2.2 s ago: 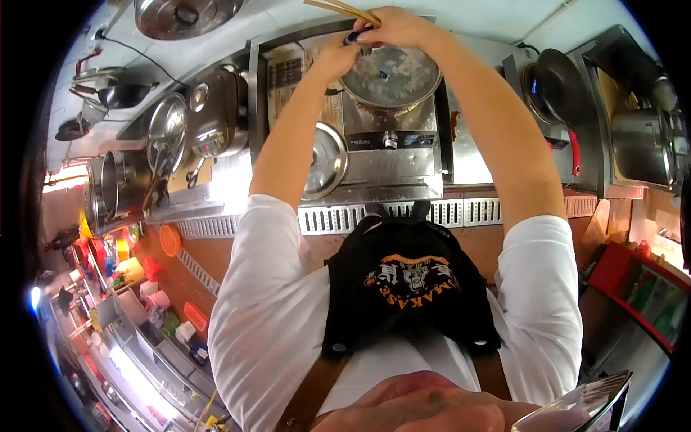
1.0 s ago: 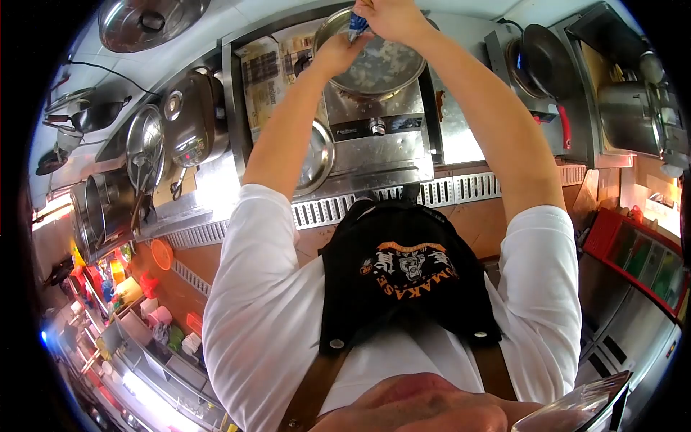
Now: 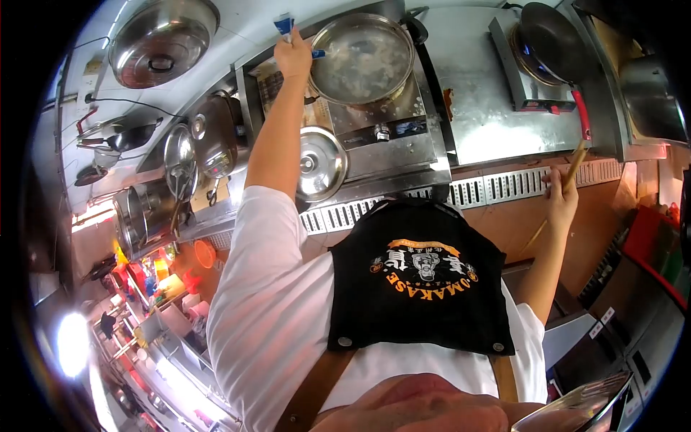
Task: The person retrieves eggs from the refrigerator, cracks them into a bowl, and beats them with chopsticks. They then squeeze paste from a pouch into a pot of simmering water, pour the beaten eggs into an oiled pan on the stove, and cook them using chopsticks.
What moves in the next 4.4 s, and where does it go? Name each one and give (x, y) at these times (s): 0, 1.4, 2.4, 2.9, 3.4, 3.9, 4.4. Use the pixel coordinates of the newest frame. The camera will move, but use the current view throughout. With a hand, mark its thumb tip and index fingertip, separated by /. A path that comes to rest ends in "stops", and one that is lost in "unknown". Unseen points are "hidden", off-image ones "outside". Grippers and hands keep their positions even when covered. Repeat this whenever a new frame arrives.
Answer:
long wooden chopsticks: (558, 197) (524, 180) (379, 132) (451, 114) (447, 106) (442, 94) (421, 82)
blue and clear paste pouch: (294, 38) (248, 96) (383, 153) (398, 111) (383, 101) (388, 66) (368, 68)
left hand: (297, 30)/(302, 43) (242, 88)/(266, 84) (360, 139)/(353, 125) (415, 108)/(423, 94) (410, 94)/(414, 86) (406, 58)/(416, 63) (383, 56)/(397, 55)
right hand: (555, 172)/(552, 166) (510, 178)/(506, 173) (380, 160)/(386, 146) (429, 110)/(418, 103) (417, 96)/(421, 101) (420, 79)/(427, 91) (388, 84)/(392, 55)

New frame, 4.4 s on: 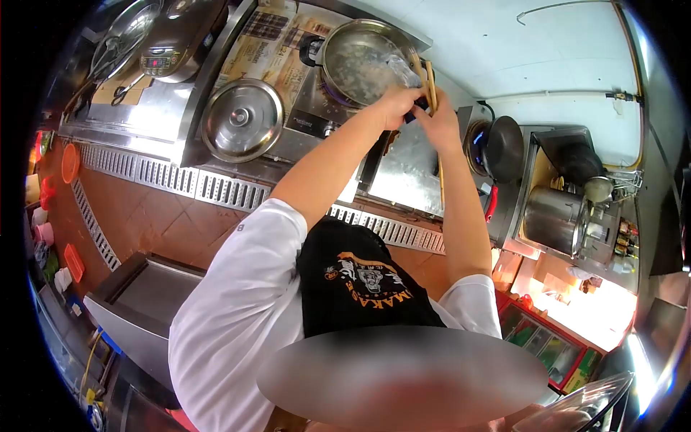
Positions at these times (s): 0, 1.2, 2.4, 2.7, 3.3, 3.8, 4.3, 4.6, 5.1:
long wooden chopsticks: (436, 124) (436, 137) (323, 224) (329, 237) (367, 195) (342, 170) (335, 163) (336, 159) (343, 154)
blue and clear paste pouch: (406, 84) (415, 108) (136, 352) hidden hidden hidden hidden hidden hidden
left hand: (427, 87)/(431, 94) (401, 64)/(406, 72) (131, 352)/(133, 349) (137, 394)/(132, 376) (216, 288)/(217, 284) (234, 311)/(235, 310) (237, 302)/(235, 298) (238, 307)/(235, 304) (237, 299)/(235, 297)
right hand: (413, 108)/(431, 91) (423, 116)/(426, 120) (342, 219)/(336, 213) (340, 236)/(334, 227) (393, 198)/(386, 193) (370, 168)/(364, 168) (363, 161)/(356, 161) (364, 158)/(358, 159) (371, 153)/(365, 152)

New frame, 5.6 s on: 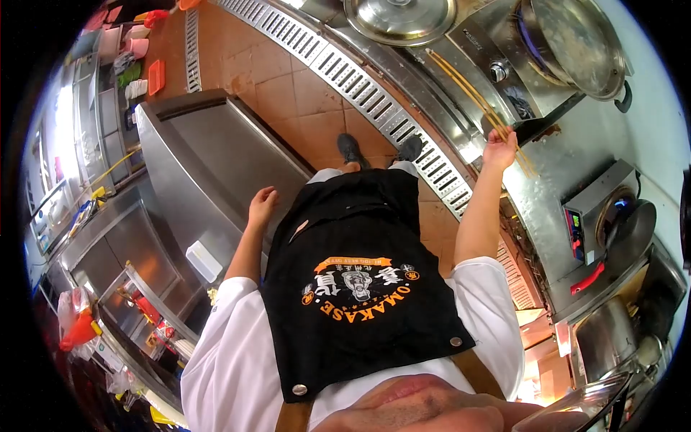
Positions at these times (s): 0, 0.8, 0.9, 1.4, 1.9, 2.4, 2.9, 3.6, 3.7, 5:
long wooden chopsticks: (488, 111) (629, 110) (636, 117) (649, 156) (567, 329) (523, 235) (444, 317) (454, 271) (439, 262) (358, 239)
red squeeze bottle: hidden hidden hidden hidden (584, 361) (584, 361) (585, 366) (586, 365) (618, 337) (631, 332)
left hand: (275, 192)/(275, 188) (300, 164)/(303, 166) (298, 162)/(301, 163) (312, 122)/(314, 126) (560, 317)/(562, 311) (531, 232)/(531, 230) (459, 307)/(457, 299) (462, 272)/(460, 269) (443, 271)/(440, 267) (368, 243)/(368, 238)
right hand: (515, 133)/(508, 126) (642, 111)/(631, 102) (648, 120)/(636, 109) (655, 149)/(647, 141) (543, 348)/(550, 345) (565, 373)/(564, 376) (587, 359)/(587, 360) (584, 364)/(597, 360) (609, 344)/(623, 337) (626, 334)/(639, 330)

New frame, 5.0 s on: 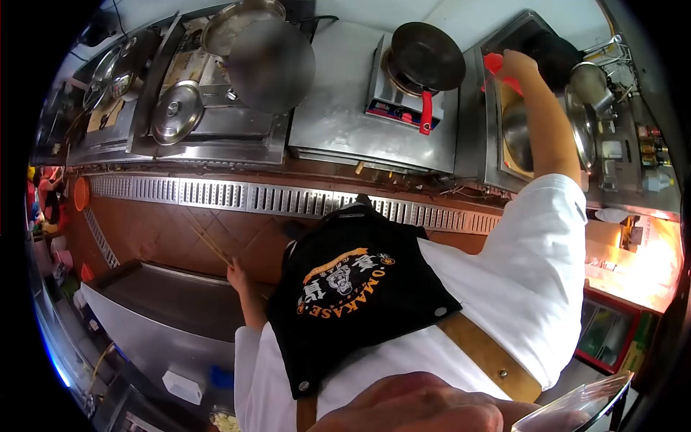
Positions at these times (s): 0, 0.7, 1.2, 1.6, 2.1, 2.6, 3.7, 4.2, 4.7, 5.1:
long wooden chopsticks: (228, 260) (209, 285) (238, 337) (266, 376) (274, 400) (269, 409) (499, 226) (493, 183) (442, 127) (449, 126)
red squeeze bottle: (503, 70) outside (255, 42) (194, 341) (230, 380) (230, 380) (230, 380) hidden hidden hidden
small steel bowl: hidden hidden (303, 384) (303, 384) (303, 384) (303, 384) (284, 232) (406, 36) (408, 23) (409, 20)
left hand: (234, 257)/(238, 257) (217, 282)/(224, 285) (240, 334)/(248, 333) (273, 371)/(272, 372) (274, 398)/(269, 396) (291, 415)/(284, 403) (291, 262)/(286, 263) (384, 46)/(381, 47) (385, 26)/(382, 27) (387, 23)/(384, 24)
right hand: (501, 76)/(506, 60) (287, 2)/outside (240, 46)/(244, 37) (197, 343)/(179, 335) (238, 370)/(220, 372) (270, 408)/(266, 415) (493, 220)/(489, 217) (486, 188)/(484, 181) (435, 127)/(447, 119) (444, 125)/(454, 114)

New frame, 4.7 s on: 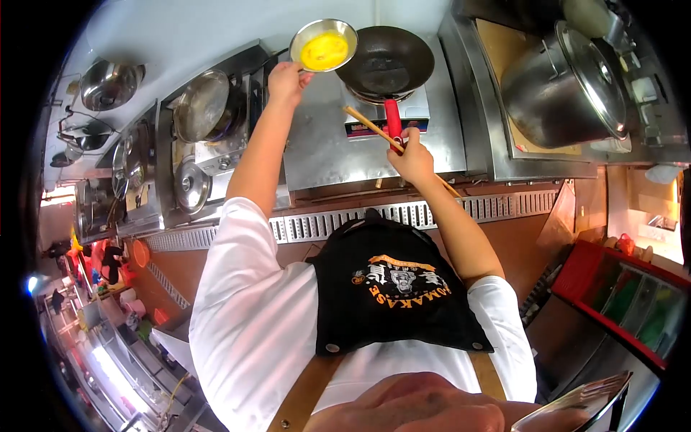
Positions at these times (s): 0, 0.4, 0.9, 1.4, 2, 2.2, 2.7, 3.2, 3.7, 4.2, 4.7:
long wooden chopsticks: (401, 148) (405, 146) (407, 141) (491, 206) (514, 257) (529, 241) (578, 234) (553, 146) (444, 55) (459, 41) (458, 57)
small steel bowl: (324, 45) (321, 44) (340, 46) (354, 50) (384, 29) (403, 23) (432, 9) (422, 9) (381, 26) (340, 65) (307, 301)
left hand: (301, 63)/(299, 65) (299, 60)/(296, 63) (318, 59)/(315, 60) (335, 53)/(333, 53) (362, 36)/(358, 34) (374, 30)/(373, 23) (389, 16)/(393, 0) (383, 17)/(387, 2) (364, 38)/(365, 29) (329, 83)/(326, 82) (323, 316)/(322, 316)
right hand: (392, 151)/(406, 136) (396, 148)/(410, 128) (403, 153)/(419, 135) (480, 218)/(493, 211) (507, 262)/(508, 260) (523, 247)/(521, 244) (576, 221)/(564, 213) (552, 134)/(544, 127) (437, 41)/(427, 43) (448, 27)/(441, 29) (452, 43)/(447, 46)

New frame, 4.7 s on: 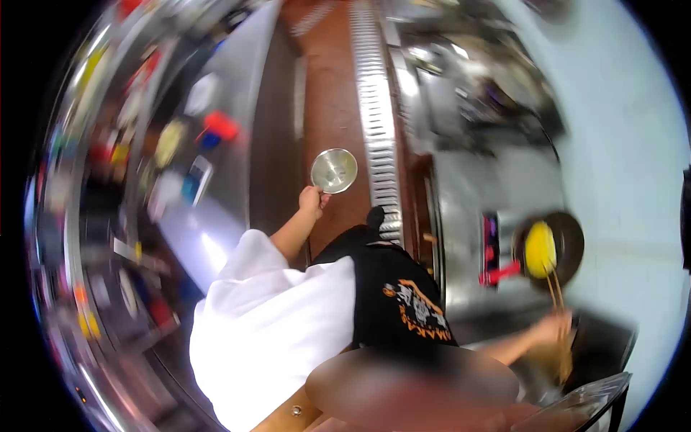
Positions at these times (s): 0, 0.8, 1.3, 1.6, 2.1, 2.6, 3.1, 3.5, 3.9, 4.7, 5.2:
long wooden chopsticks: (559, 319) (521, 181) (529, 282) (508, 335) (483, 361) (491, 362) (489, 361) (484, 353) (500, 271) (269, 166) (278, 176)
red squeeze bottle: (221, 126) (221, 126) (281, 85) (473, 128) (597, 188) (590, 204) (585, 242) (576, 233) (403, 145) (160, 266) (154, 263)
small steel bowl: (334, 171) (209, 215) stops
left hand: (322, 188)/(321, 187) (228, 144)/(217, 150) (288, 95)/(282, 85) (459, 127)/(476, 117) (595, 193)/(598, 192) (584, 209)/(585, 207) (579, 246)/(580, 243) (565, 233)/(572, 219) (412, 159)/(403, 141) (185, 257)/(179, 269) (197, 248)/(201, 252)
right hand: (571, 314)/(567, 310) (537, 185)/(533, 183) (533, 310)/(535, 297) (509, 357)/(512, 346) (479, 381)/(483, 373) (486, 381)/(491, 372) (487, 378)/(491, 369) (485, 368)/(486, 359) (514, 283)/(510, 276) (263, 154)/(269, 156) (275, 162)/(280, 164)

